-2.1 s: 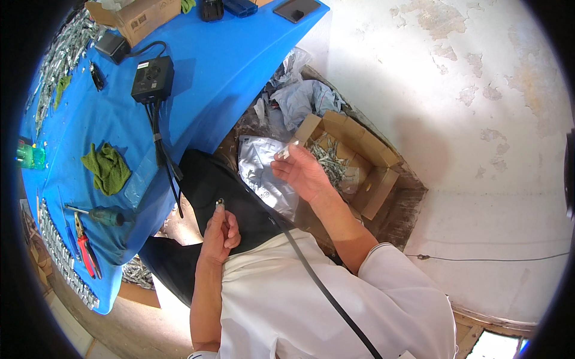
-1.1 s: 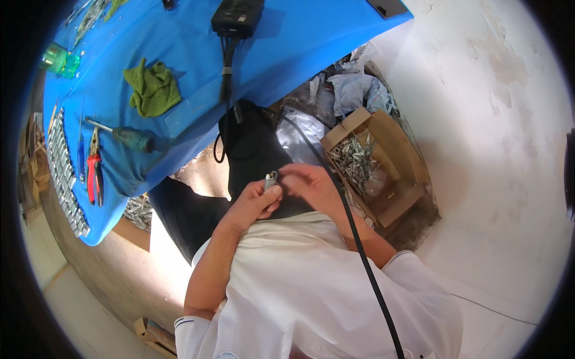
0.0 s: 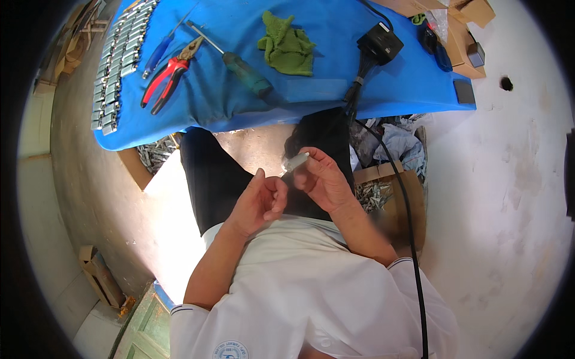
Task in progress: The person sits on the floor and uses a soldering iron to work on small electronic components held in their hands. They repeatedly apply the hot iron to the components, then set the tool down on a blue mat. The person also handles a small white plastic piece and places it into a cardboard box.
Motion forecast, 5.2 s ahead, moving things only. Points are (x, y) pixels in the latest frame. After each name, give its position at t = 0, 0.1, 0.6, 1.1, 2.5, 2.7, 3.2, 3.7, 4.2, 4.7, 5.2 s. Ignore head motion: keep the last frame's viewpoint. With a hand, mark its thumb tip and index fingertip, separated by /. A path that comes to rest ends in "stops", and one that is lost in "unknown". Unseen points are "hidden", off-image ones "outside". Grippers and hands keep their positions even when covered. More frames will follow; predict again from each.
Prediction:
small silver metal motor: (296, 162) (290, 164) (282, 169) (278, 170) (261, 176) (257, 175) (258, 177) (193, 107) (129, 77) (133, 79) (134, 78)
left hand: (259, 168)/(281, 196) (259, 169)/(280, 196) (263, 169)/(283, 193) (260, 169)/(277, 197) (243, 167)/(260, 190) (239, 167)/(257, 189) (241, 169)/(260, 190) (233, 164)/(247, 182) (233, 164)/(240, 179) (238, 162)/(244, 177) (239, 164)/(245, 176)
right hand: (310, 159)/(302, 153) (305, 161)/(297, 155) (297, 166)/(289, 163) (291, 169)/(283, 169) (275, 181)/(273, 171) (272, 184)/(268, 172) (267, 175)/(268, 175) (208, 108)/(212, 101) (135, 80)/(138, 75) (150, 69)/(150, 61) (146, 75)/(149, 66)

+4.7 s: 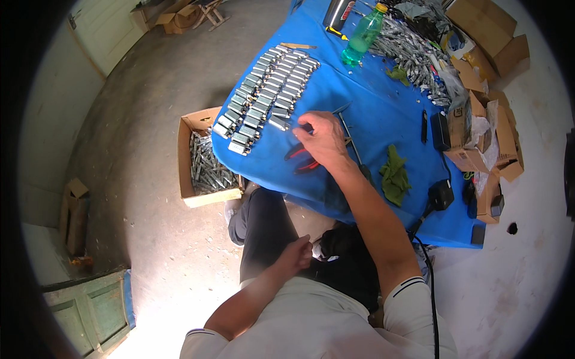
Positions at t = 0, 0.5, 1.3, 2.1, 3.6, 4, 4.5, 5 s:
left hand: (307, 237)/(307, 250) (306, 238)/(307, 250) (311, 239)/(312, 250) (309, 239)/(309, 250) (323, 232)/(318, 245) (365, 169)/(357, 188) (355, 168)/(346, 185) (331, 148)/(333, 168)
right hand: (299, 129)/(302, 123) (287, 128)/(293, 122) outside/(377, 350) outside (386, 232)/(387, 230) (416, 282)/(415, 284) (440, 118)/(441, 113) (417, 94)/(419, 83)

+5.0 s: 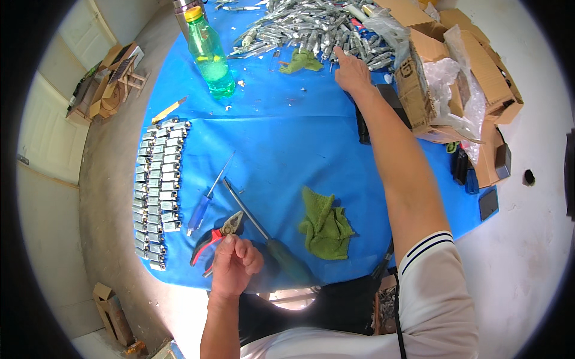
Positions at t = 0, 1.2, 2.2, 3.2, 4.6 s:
slim white plastic motor assembly with metal tip: (339, 51) (290, 293) (279, 293) (278, 280) (278, 275)
green-handled screwdriver: (270, 241) (270, 241) (270, 241) (270, 241) (357, 309)
left hand: (225, 235)/(238, 255) (249, 284)/(277, 301) (269, 301)/(280, 309) (274, 297)/(282, 307) (285, 288)/(285, 293)
right hand: (342, 69)/(339, 53) (332, 287)/(316, 284) (293, 282)/(289, 282) (292, 263)/(287, 254) (392, 316)/(382, 304)

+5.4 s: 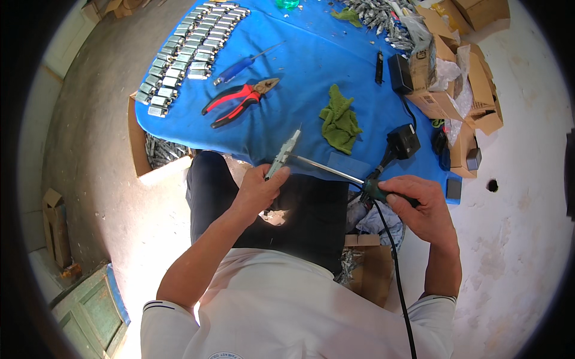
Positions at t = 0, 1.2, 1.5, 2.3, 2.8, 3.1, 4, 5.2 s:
slim white plastic motor assembly with metal tip: (283, 154) (282, 156) (282, 157) (283, 157) (288, 145) (288, 143) (285, 145) (283, 144)
green-handled screwdriver: (364, 183) (361, 185) (361, 180) (347, 146) (368, 148) (365, 152) (348, 145) (353, 175)
left hand: (289, 169)/(278, 182) (284, 170)/(275, 184) (284, 170)/(274, 186) (287, 170)/(276, 190) (288, 159)/(277, 182) (286, 158)/(275, 180) (290, 160)/(278, 184) (290, 162)/(280, 184)
right hand: (392, 199)/(385, 186) (391, 201)/(383, 188) (392, 199)/(383, 186) (383, 176)/(379, 158) (401, 168)/(397, 153) (395, 174)/(391, 159) (381, 164)/(379, 154) (372, 187)/(367, 175)

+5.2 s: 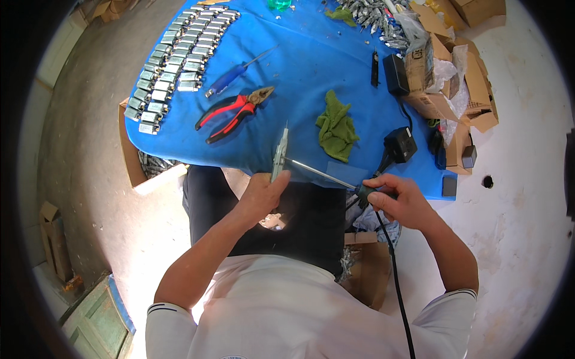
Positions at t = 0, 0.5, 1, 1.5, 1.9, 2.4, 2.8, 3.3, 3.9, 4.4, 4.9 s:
green-handled screwdriver: (353, 188) (349, 184) (356, 178) (351, 176) (350, 176) (352, 175) (359, 175) (354, 178) (353, 178) (336, 172) (309, 162)
left hand: (288, 173)/(278, 195) (287, 174)/(277, 197) (284, 170)/(268, 192) (285, 170)/(268, 193) (284, 173)/(270, 194) (281, 173)/(264, 192) (279, 169)/(259, 192) (280, 168)/(257, 192) (282, 171)/(263, 193) (281, 166)/(263, 192) (282, 165)/(269, 194)
right hand: (372, 197)/(366, 184) (370, 192)/(363, 184) (374, 196)/(372, 180) (369, 189)/(365, 172) (367, 184)/(362, 170) (375, 186)/(366, 174) (381, 189)/(373, 175) (379, 193)/(369, 177) (385, 194)/(367, 173) (379, 190)/(357, 171) (360, 172)/(338, 158)

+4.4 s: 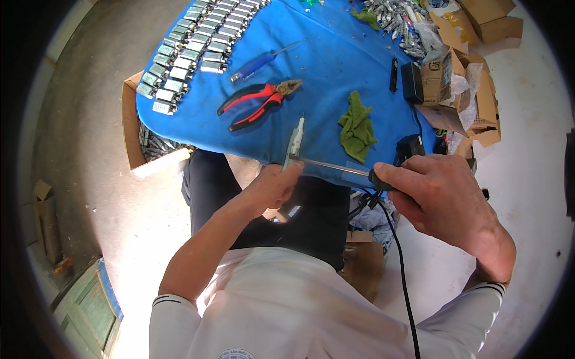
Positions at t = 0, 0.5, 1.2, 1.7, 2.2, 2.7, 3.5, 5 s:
green-handled screwdriver: (367, 174) (348, 163) (332, 156) (353, 172) (358, 179) (374, 173) (372, 181) (375, 184)
left hand: (301, 161)/(281, 186) (303, 161)/(287, 188) (309, 165)/(298, 187) (308, 163)/(297, 184) (308, 163)/(292, 184) (310, 165)/(295, 185) (310, 168)/(295, 189) (301, 170)/(289, 187)
right hand: (405, 194)/(389, 176) (397, 178)/(379, 162) (386, 166)/(373, 159) (389, 185)/(380, 177) (390, 200)/(381, 182) (403, 190)/(391, 171) (403, 200)/(388, 183) (398, 200)/(388, 181)

